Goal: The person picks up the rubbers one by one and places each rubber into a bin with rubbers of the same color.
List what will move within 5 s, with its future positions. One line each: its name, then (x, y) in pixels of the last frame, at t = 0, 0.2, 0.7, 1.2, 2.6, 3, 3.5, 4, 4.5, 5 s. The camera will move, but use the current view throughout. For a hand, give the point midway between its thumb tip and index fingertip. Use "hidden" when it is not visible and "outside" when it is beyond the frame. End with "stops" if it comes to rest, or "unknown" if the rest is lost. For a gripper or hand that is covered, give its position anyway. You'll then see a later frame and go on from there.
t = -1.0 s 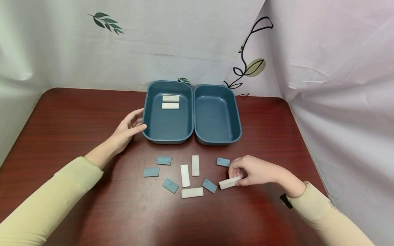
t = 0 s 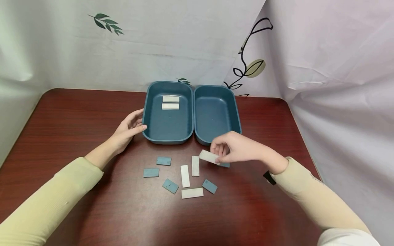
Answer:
white rectangular rubber: (210, 157) (203, 147) (192, 127) (184, 114) (171, 113) stops
right hand: (213, 161) (205, 150) (195, 130) (185, 115) (170, 111) stops

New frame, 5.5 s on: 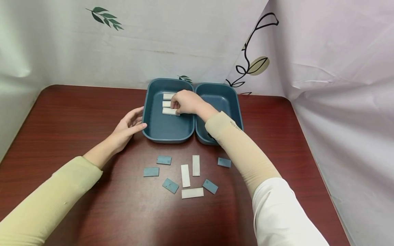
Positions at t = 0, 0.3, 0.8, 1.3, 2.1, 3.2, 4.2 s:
right hand: (169, 110) (169, 111) (169, 110) (168, 110) (169, 105) (184, 127) (187, 160)

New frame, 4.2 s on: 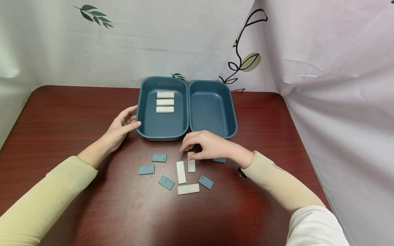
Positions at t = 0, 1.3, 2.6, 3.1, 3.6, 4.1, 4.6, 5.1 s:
white rectangular rubber: (191, 162) (191, 162) (192, 165) (195, 167) (194, 164) (186, 155) (181, 144) (172, 133)
right hand: (181, 157) (184, 162) (186, 166) (191, 164) (193, 164) (187, 154) (182, 142) (173, 132)

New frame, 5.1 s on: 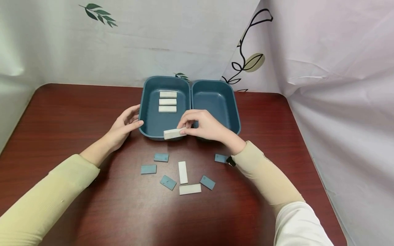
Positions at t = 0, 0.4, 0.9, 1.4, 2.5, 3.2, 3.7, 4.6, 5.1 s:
white rectangular rubber: (175, 133) (168, 124) (164, 120) (160, 115) (166, 117) stops
right hand: (176, 132) (169, 123) (164, 119) (160, 112) (165, 114) stops

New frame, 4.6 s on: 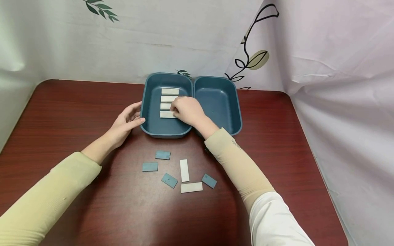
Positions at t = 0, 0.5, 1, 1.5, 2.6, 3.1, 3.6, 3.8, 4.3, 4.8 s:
right hand: (168, 111) (167, 111) (167, 112) (168, 112) (168, 110) (172, 126) (176, 151) (178, 157) (178, 164) (177, 169)

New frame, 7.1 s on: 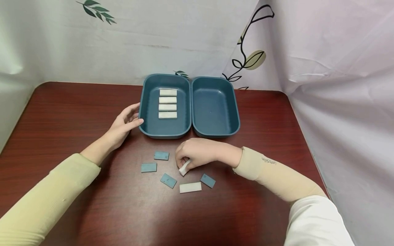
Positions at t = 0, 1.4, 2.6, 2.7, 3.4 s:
white rectangular rubber: (186, 167) (171, 121) (168, 124) stops
right hand: (179, 173) (161, 121) (158, 121) stops

